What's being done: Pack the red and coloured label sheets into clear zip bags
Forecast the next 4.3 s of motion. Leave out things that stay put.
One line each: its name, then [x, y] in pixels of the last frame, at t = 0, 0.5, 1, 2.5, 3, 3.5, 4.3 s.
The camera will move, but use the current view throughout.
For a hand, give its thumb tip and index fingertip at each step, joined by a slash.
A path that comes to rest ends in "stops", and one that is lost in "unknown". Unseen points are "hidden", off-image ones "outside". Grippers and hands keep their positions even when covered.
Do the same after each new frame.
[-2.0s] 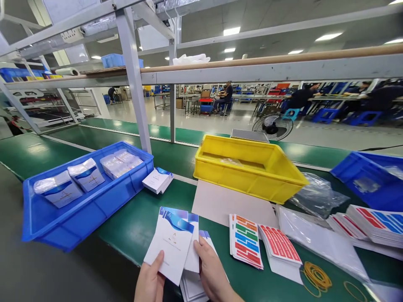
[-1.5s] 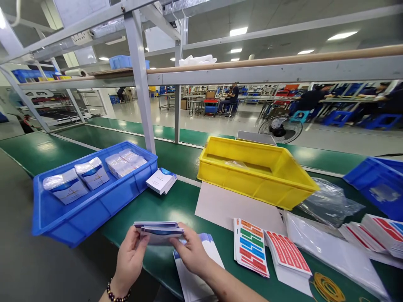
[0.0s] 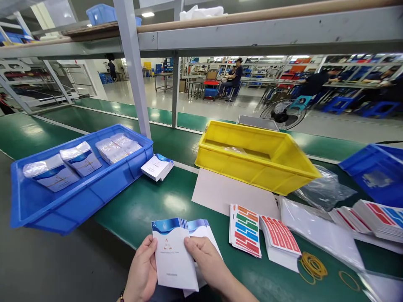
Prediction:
folded white and blue leaflet: hidden hidden hidden [156, 167] [158, 165] [178, 177] [193, 236]
left hand: [160, 237]/[159, 238] [160, 237]/[159, 235] [152, 238]/[149, 236] [159, 180]/[153, 171] [159, 172]/[156, 169] [148, 174]/[152, 180] [177, 239]/[176, 251]
right hand: [184, 237]/[180, 262] [181, 239]/[173, 248] [188, 239]/[180, 236] [216, 252]/[212, 247] unknown

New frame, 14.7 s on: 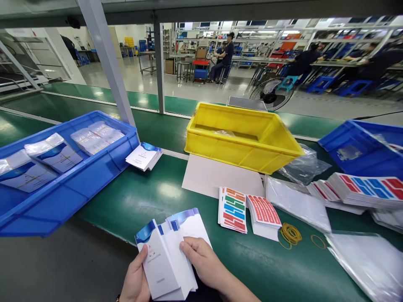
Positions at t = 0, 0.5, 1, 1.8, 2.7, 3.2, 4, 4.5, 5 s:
thick stack of white and blue booklets: [164, 262] [164, 264] [163, 264] [156, 259] [165, 264] [165, 264] [163, 261] stops
left hand: [154, 245]/[160, 237] [150, 247]/[158, 238] [151, 248]/[157, 238] [145, 246]/[150, 238] [152, 247]/[155, 237] [152, 245]/[158, 239] [152, 242]/[155, 235] stops
right hand: [178, 242]/[186, 260] [180, 241]/[191, 261] [182, 236]/[186, 258] [200, 221]/[203, 206] [178, 244]/[184, 265] [180, 238]/[180, 253] [176, 244]/[184, 263] [180, 240]/[187, 262] [185, 237]/[179, 237]

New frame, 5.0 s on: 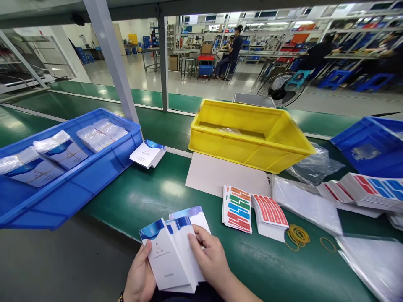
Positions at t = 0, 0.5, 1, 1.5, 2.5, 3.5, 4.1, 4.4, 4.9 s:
thick stack of white and blue booklets: [167, 256] [166, 256] [168, 257] [169, 258] [168, 255] [160, 250] [168, 255] stops
left hand: [155, 239]/[158, 232] [154, 237]/[155, 235] [155, 241]/[156, 230] [156, 239]/[159, 235] [154, 239]/[156, 232] [148, 238]/[150, 231] [156, 239]/[156, 237] stops
right hand: [189, 235]/[182, 235] [184, 238]/[177, 254] [181, 241]/[187, 264] [184, 236]/[180, 245] [181, 239]/[187, 261] [200, 218]/[201, 206] [180, 237]/[189, 256] [181, 237]/[187, 258] [183, 233]/[182, 245]

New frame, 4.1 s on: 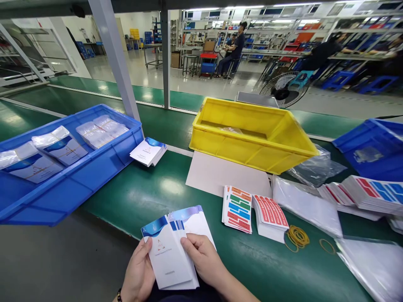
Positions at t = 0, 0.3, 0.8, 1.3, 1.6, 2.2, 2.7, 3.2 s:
thick stack of white and blue booklets: [168, 253] [168, 254] [169, 254] [160, 250] [168, 254] [169, 255] [165, 255] [169, 254]
left hand: [155, 237]/[156, 235] [155, 237]/[155, 233] [156, 238]/[156, 236] [147, 236]/[147, 232] [156, 236]/[155, 232] [155, 236]/[155, 232] [151, 235]/[150, 235] [155, 235]/[153, 237]
right hand: [180, 237]/[189, 255] [182, 236]/[187, 257] [183, 232]/[182, 244] [202, 216]/[204, 204] [177, 241]/[177, 263] [178, 240]/[178, 260] [192, 226]/[189, 214] [177, 241]/[185, 261]

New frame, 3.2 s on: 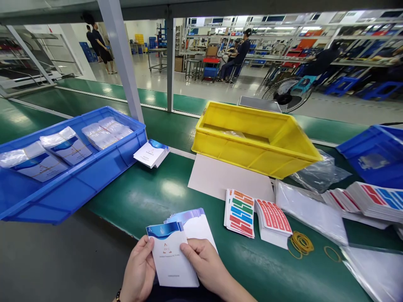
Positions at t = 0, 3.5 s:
thick stack of white and blue booklets: [172, 255] [200, 212]
left hand: [158, 236]/[156, 238] [198, 215]/[195, 200]
right hand: [180, 242]/[187, 263] [213, 235]/[221, 204]

